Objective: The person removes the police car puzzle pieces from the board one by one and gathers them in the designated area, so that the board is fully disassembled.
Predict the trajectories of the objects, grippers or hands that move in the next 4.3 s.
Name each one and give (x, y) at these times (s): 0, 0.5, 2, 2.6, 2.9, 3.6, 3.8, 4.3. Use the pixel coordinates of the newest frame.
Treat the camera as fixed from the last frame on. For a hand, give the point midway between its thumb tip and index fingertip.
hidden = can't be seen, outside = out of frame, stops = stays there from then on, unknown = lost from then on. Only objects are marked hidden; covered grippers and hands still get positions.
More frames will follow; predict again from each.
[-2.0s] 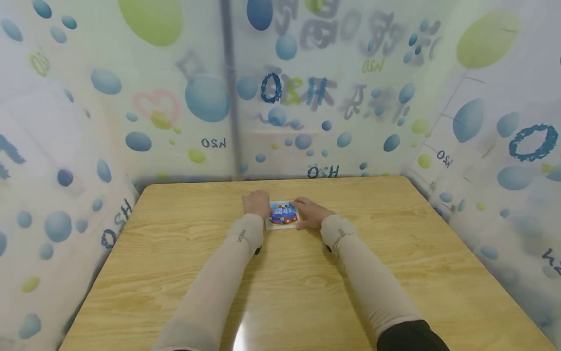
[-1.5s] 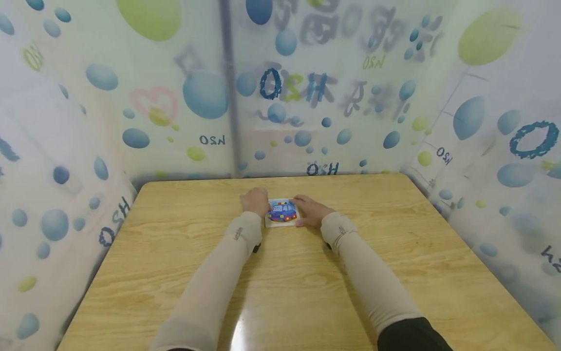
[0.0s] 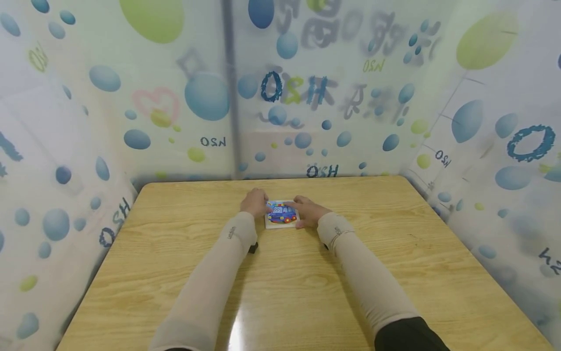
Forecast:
light blue corner puzzle piece: (271, 206) (272, 204) (255, 204) (249, 207) stops
left hand: (265, 205) (266, 205) (248, 198) (241, 202) (239, 204) (239, 205) (240, 206) (246, 203)

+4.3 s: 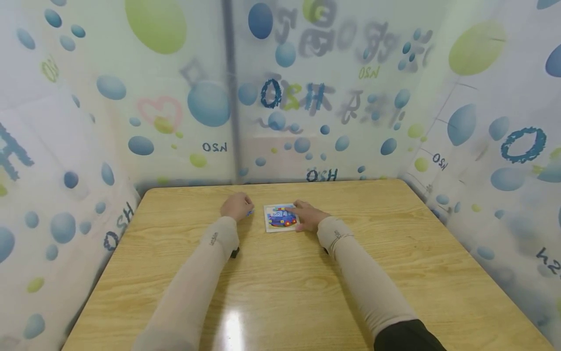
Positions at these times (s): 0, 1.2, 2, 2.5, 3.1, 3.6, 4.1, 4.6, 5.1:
left hand: (246, 207) (267, 211) (267, 215) (268, 214) (270, 207) stops

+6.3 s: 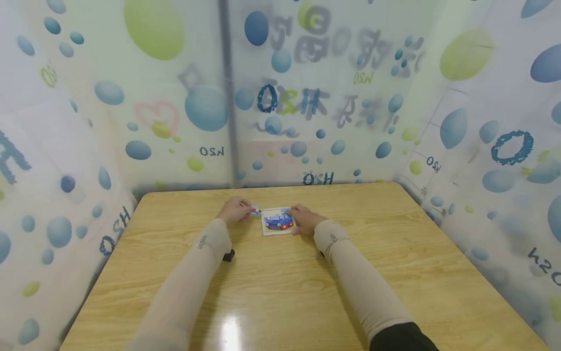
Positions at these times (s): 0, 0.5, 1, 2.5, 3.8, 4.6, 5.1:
puzzle piece with police siren: (255, 212) (245, 216) (246, 225) stops
left hand: (247, 208) (237, 213) (237, 222) (240, 223) (267, 216) (275, 214) (276, 213)

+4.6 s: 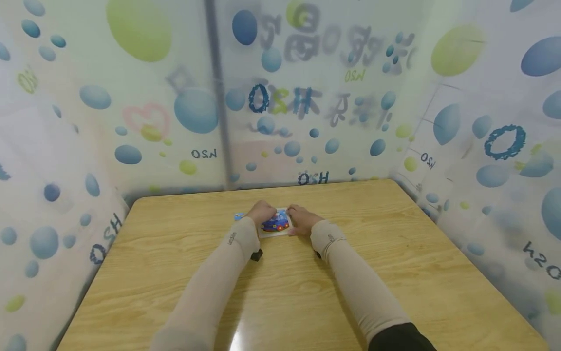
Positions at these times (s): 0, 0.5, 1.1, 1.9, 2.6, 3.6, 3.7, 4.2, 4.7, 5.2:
sky-patterned corner puzzle piece: (282, 214) (282, 214) (282, 214) (283, 213) (280, 211) (249, 218) (246, 221) (243, 240) (245, 246) (245, 247)
left hand: (270, 216) (271, 215) (271, 213) (275, 208) (272, 209) (240, 216) (237, 218) (235, 236) (236, 244) (237, 245)

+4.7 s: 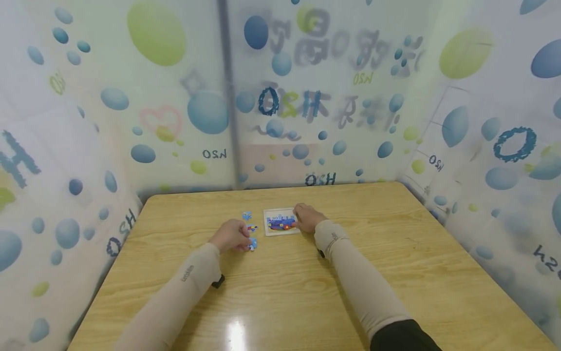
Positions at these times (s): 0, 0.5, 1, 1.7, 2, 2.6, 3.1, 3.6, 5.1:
left hand: (245, 241) (245, 243) (254, 229) (265, 223) stops

